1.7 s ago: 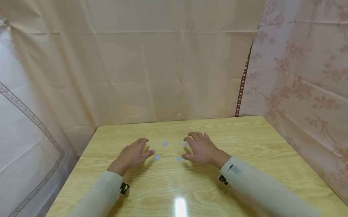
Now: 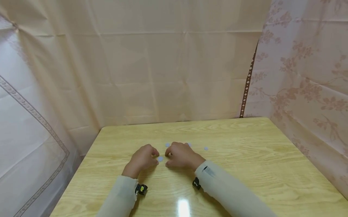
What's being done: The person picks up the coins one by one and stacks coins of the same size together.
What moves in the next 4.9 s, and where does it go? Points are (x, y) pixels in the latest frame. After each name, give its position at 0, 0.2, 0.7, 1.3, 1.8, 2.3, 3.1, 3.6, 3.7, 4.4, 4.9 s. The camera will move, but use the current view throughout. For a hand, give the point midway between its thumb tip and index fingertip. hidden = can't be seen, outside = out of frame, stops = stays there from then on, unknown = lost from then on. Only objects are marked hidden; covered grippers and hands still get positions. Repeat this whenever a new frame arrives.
silver coin: (160, 159) (160, 159) (161, 158) (161, 159) (162, 159) (162, 159) (168, 160) (175, 164) (175, 165) (181, 174) (182, 176)
left hand: (160, 160) (160, 160) (161, 160) (161, 160) (161, 160) (160, 161) (167, 160) (173, 163) (173, 164) (178, 173) (179, 176)
right hand: (166, 160) (165, 160) (163, 160) (162, 160) (163, 160) (164, 160) (171, 160) (178, 162) (179, 164) (184, 172) (185, 175)

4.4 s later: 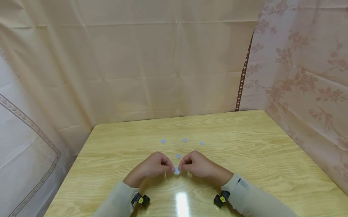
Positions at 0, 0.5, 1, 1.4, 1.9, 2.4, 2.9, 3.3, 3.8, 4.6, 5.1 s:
silver coin: (177, 171) (178, 173) (178, 176) (177, 176) (170, 174) (166, 173) stops
left hand: (174, 170) (175, 173) (175, 175) (174, 175) (168, 173) (163, 172) (163, 173) (163, 173) (163, 173) (162, 170) (159, 159)
right hand: (180, 169) (181, 172) (181, 174) (181, 175) (175, 173) (171, 172) (171, 172) (171, 172) (171, 172) (167, 174) (167, 175)

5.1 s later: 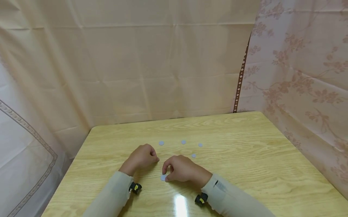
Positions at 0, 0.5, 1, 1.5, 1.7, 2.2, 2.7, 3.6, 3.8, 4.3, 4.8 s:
left hand: (157, 162) (155, 155) (158, 149) (160, 143) (162, 143) (163, 143) (162, 144) (160, 146) stops

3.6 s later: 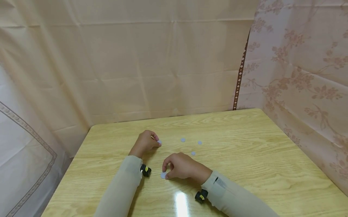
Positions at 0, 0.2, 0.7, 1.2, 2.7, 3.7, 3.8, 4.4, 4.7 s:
silver coin: (159, 142) (159, 142) (159, 143) (159, 143) (156, 149) (157, 155) (157, 156) (157, 161) (157, 163)
left hand: (160, 144) (160, 144) (160, 143) (158, 142) (155, 148) (155, 153) (155, 154) (155, 160) (156, 162)

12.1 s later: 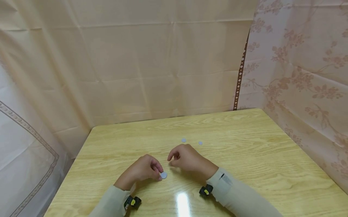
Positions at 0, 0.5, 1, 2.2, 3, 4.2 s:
silver coin: hidden (177, 156) (177, 156) (179, 158) (181, 158) (182, 167)
right hand: (170, 162) (176, 153) (179, 153) (178, 159) (182, 158) (183, 163)

